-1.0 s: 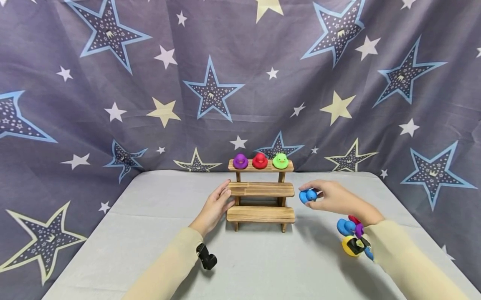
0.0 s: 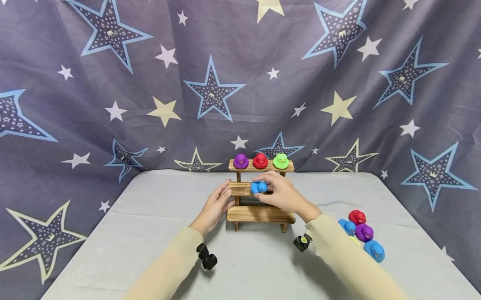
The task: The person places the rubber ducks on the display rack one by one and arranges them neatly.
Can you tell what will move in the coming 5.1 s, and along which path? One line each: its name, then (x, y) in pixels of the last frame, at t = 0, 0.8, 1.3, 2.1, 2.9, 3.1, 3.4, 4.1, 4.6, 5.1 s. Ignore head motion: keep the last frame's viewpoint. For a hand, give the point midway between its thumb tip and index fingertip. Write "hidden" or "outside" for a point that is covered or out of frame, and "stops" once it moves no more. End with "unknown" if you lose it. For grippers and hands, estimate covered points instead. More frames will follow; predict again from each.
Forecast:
blue rubber duck: (259, 187) (241, 185) stops
right hand: (249, 187) (234, 183) (234, 183) (234, 183) (248, 186) (256, 188) (271, 189) (304, 194) (319, 206) (329, 216)

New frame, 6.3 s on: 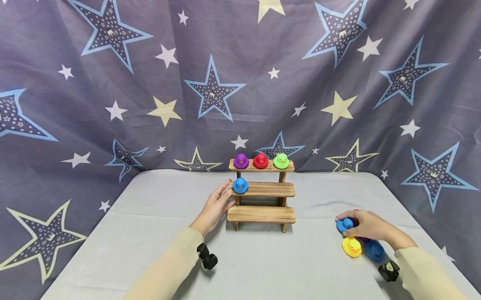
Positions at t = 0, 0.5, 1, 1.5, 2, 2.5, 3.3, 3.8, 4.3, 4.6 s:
blue rubber duck: (345, 225) (345, 224) (340, 217) (325, 207) (305, 198) (287, 193) (265, 185) stops
right hand: (334, 225) (334, 224) (329, 218) (314, 206) (295, 197) (277, 192) (256, 184) stops

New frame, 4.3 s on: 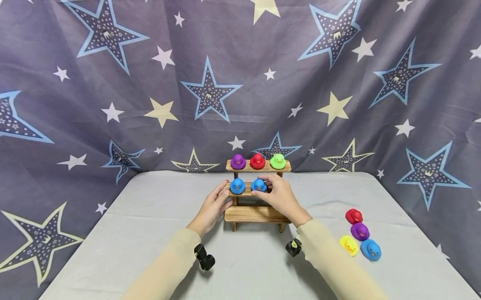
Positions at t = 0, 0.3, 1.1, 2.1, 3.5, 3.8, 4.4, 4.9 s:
right hand: (250, 185) (250, 185) (255, 187) (281, 193) (327, 234) (331, 241) (336, 245) (336, 246)

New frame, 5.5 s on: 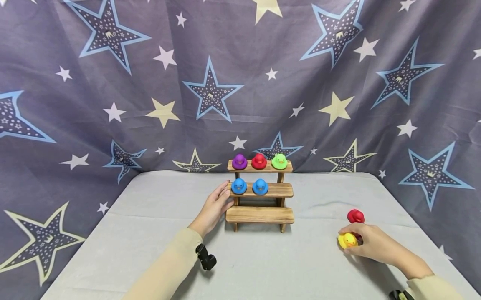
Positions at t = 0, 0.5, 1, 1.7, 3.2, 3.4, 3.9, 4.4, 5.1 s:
yellow rubber duck: (347, 241) (336, 229) (319, 214) (293, 195) (281, 187) stops
right hand: (336, 242) (325, 230) (309, 213) (286, 196) (277, 187) (276, 187) (277, 186) (279, 187) (302, 188)

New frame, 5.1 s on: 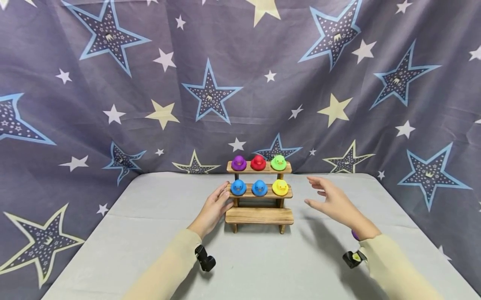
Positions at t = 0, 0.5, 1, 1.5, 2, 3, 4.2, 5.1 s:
red rubber duck: (354, 218) (354, 218) (354, 218) (354, 218) (355, 215) (354, 213) (315, 211) (269, 218)
right hand: (301, 189) (317, 192) (334, 203) (346, 214) (347, 213) (345, 213) (307, 211) (260, 219)

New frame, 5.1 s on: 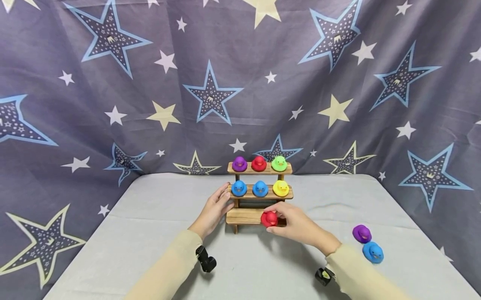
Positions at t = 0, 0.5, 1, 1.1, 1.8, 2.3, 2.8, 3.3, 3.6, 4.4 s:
red rubber duck: (269, 219) (249, 217) (241, 212) stops
right hand: (261, 220) (240, 217) (233, 212) (233, 212) (231, 213) (233, 212) (237, 216) (247, 219) (257, 221) (293, 216)

